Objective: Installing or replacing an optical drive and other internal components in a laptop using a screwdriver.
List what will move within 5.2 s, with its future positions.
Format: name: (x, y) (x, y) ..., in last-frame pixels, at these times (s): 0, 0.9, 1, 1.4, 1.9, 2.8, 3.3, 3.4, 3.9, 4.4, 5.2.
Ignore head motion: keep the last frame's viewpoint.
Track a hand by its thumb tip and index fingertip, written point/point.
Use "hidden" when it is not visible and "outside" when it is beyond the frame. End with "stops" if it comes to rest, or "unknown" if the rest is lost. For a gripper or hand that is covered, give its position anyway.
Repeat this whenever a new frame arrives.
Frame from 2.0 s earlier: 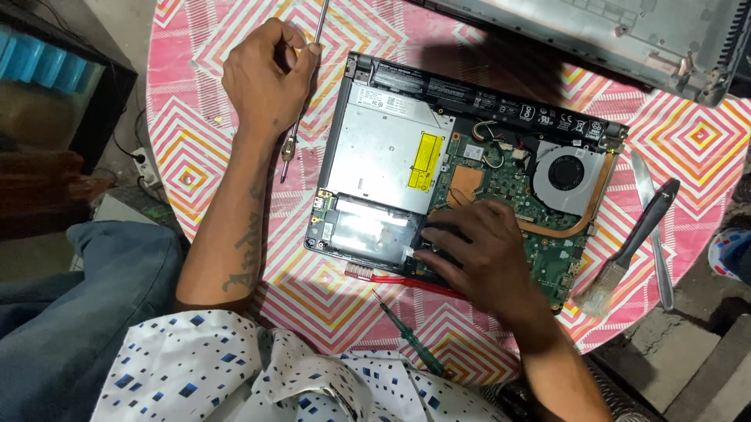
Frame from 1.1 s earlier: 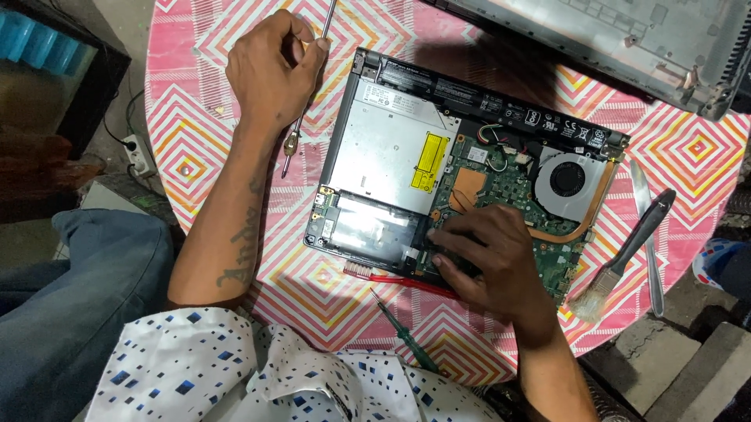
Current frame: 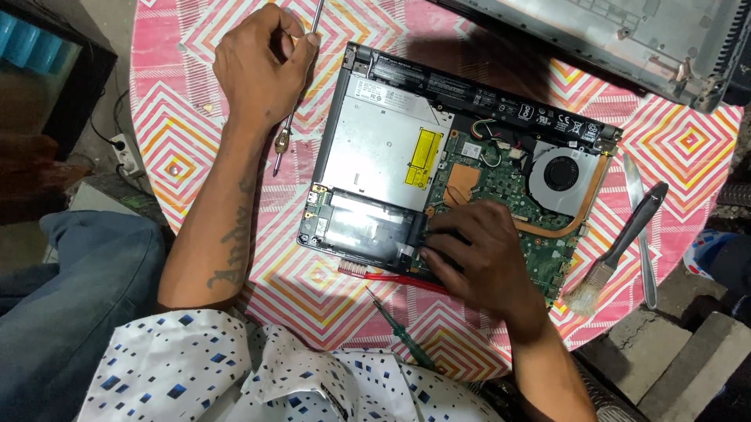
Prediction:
long screwdriver with blue handle: (318, 14) (317, 16) (316, 17) (317, 18) (314, 19) (316, 11) outside (319, 0) (418, 37) (509, 176) (192, 49)
left hand: (308, 35)/(295, 39) (306, 36)/(295, 40) (307, 35)/(296, 40) (307, 36)/(295, 41) (308, 36)/(294, 43) (308, 34)/(294, 40) (300, 45)/(294, 49) (292, 37)/(285, 38) (382, 117)/(394, 134) (459, 229)/(443, 236) (194, 47)/(211, 73)
right hand: (419, 248)/(427, 241) (426, 240)/(438, 237) (427, 240)/(439, 237) (421, 248)/(434, 245) (417, 250)/(418, 243) (435, 225)/(433, 213) (410, 171)/(407, 166) (408, 168)/(410, 167) (477, 247)/(483, 239) (477, 223)/(482, 226) (424, 236)/(423, 230)

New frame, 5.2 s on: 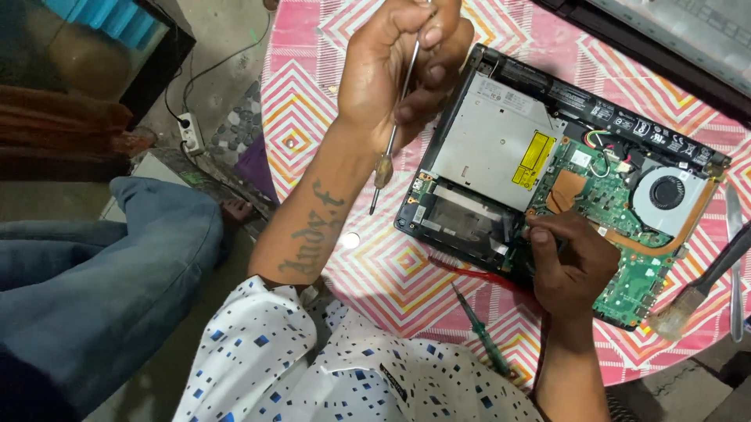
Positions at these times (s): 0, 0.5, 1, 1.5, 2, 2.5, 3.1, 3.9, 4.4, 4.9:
long screwdriver with blue handle: (424, 18) (641, 146) (674, 291) (745, 307) (744, 344) (724, 319) (732, 323) (738, 326) (732, 324) (745, 316)
left hand: (431, 16)/(427, 42) (546, 206)/(528, 216) (553, 271)/(555, 265) (533, 272)/(525, 266) (583, 258)/(582, 262) (577, 252)/(582, 250) (583, 248)/(588, 247) (575, 251)/(571, 251) (580, 247)/(580, 249) (575, 254)/(586, 257)
right hand: (539, 229)/(531, 225) (566, 243)/(563, 230) (710, 306)/(721, 301) (725, 306)/(696, 298) (743, 334)/(711, 333) (720, 309)/(694, 310) (724, 316)/(694, 311) (723, 312)/(689, 305) (715, 312)/(684, 306) (688, 298)/(651, 288)

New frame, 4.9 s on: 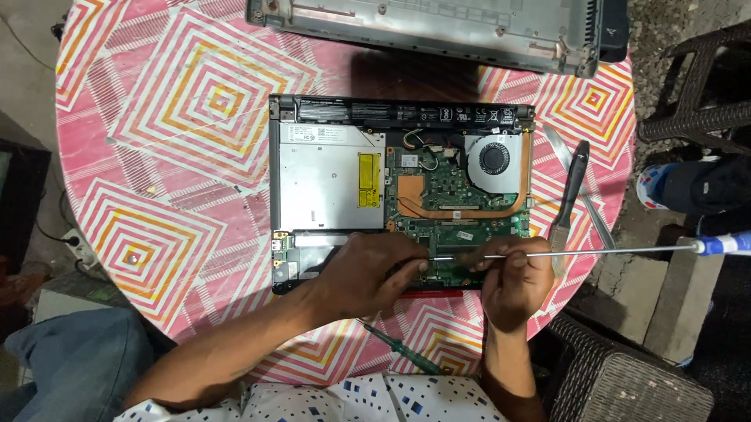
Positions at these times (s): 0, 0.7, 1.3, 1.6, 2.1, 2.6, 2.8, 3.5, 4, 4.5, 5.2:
long screwdriver with blue handle: (575, 253) (597, 253) (610, 249) (607, 263) (612, 272) (605, 272) (601, 273) (584, 296) (562, 304) (553, 297) (548, 298)
left hand: (419, 263)/(434, 257) (410, 247)/(408, 232) (372, 215)/(379, 200) (376, 212)/(379, 197) (378, 209)/(386, 191) (362, 235)/(384, 196) (363, 235)/(384, 197) (360, 223)/(379, 195) (357, 224)/(377, 195) stops
right hand: (529, 256)/(507, 254) (563, 259)/(537, 258) (571, 263)/(544, 266) (551, 281)/(525, 285) (534, 276)/(522, 285) (544, 276)/(525, 279) (543, 275)/(525, 280) (540, 290)/(529, 289) (502, 286)/(495, 282) (489, 275)/(483, 281) (484, 274)/(478, 280)

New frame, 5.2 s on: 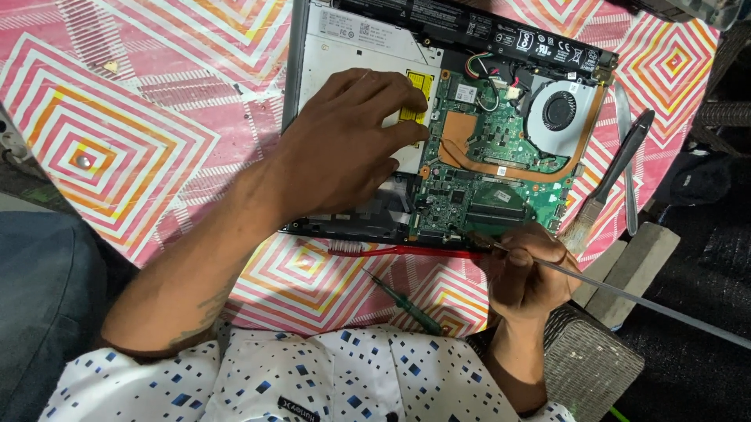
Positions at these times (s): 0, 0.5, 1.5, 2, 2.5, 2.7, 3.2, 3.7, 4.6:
long screwdriver with blue handle: (598, 284) (604, 283) (634, 288) (639, 294) (610, 298) (602, 295) (597, 290) (595, 290) (589, 297)
left hand: (391, 162)/(422, 137) (399, 160)/(423, 136) (458, 237)/(462, 230) (460, 243)/(465, 238) (419, 192)/(425, 171) (418, 192)/(424, 170) stops
right hand: (526, 247)/(514, 251) (543, 260)/(528, 257) (583, 277)/(565, 266) (586, 281)/(570, 273) (546, 268)/(531, 261) (533, 263)/(522, 256) (526, 255)/(513, 252) (524, 251)/(513, 252) (510, 256)/(500, 255)

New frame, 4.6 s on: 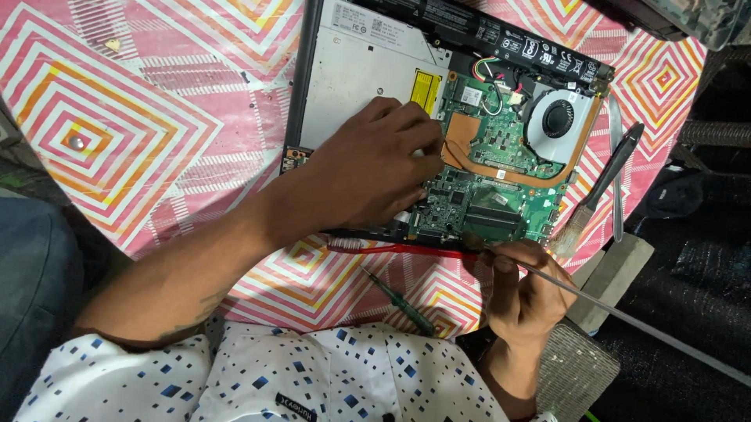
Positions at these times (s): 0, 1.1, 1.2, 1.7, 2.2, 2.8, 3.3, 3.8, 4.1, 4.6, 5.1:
left hand: (419, 189)/(427, 165) (419, 189)/(426, 164) (419, 189)/(427, 163) (419, 189)/(425, 164) (419, 191)/(426, 165) (417, 189)/(427, 164) (419, 189)/(427, 166) (418, 189)/(429, 163) (413, 175)/(428, 164) stops
right hand: (511, 257)/(501, 255) (517, 256)/(510, 251) (512, 254)/(505, 256) (507, 246)/(505, 256) (494, 246)/(491, 254) (503, 246)/(497, 250) (515, 256)/(512, 242) (516, 260)/(508, 257) (509, 257)/(507, 253) (507, 254)/(497, 256) (503, 252)/(498, 249)

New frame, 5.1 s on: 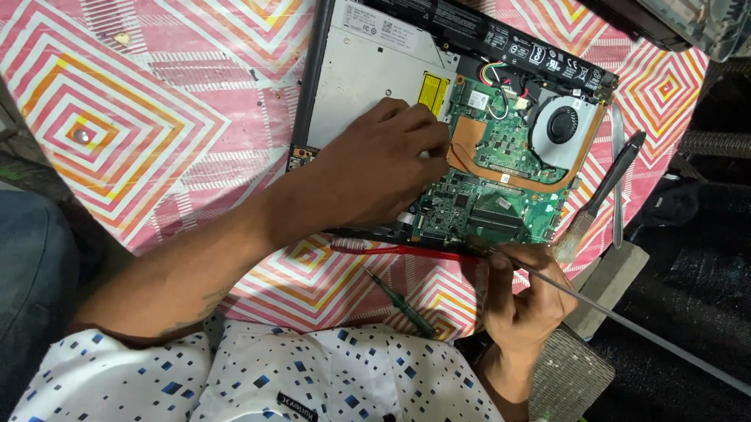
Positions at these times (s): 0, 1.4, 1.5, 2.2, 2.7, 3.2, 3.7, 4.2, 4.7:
long screwdriver with blue handle: (582, 299) (579, 305) (577, 304) (582, 298) (579, 307) (582, 306) (582, 308) (581, 309) (574, 315)
left hand: (423, 177)/(433, 167) (424, 199)/(425, 192) (420, 195)/(426, 186) (424, 192)/(445, 194) (402, 214)/(434, 196) (403, 202)/(410, 198) (411, 203)/(420, 192) (418, 196)/(418, 189) (418, 206)/(419, 192)
right hand: (507, 256)/(502, 253) (507, 258)/(505, 255) (503, 255)/(502, 256) (509, 263)/(513, 257) (510, 261)/(515, 264) (518, 262)/(521, 266) (516, 260)/(522, 269) (507, 254)/(517, 266) (503, 254)/(501, 269)

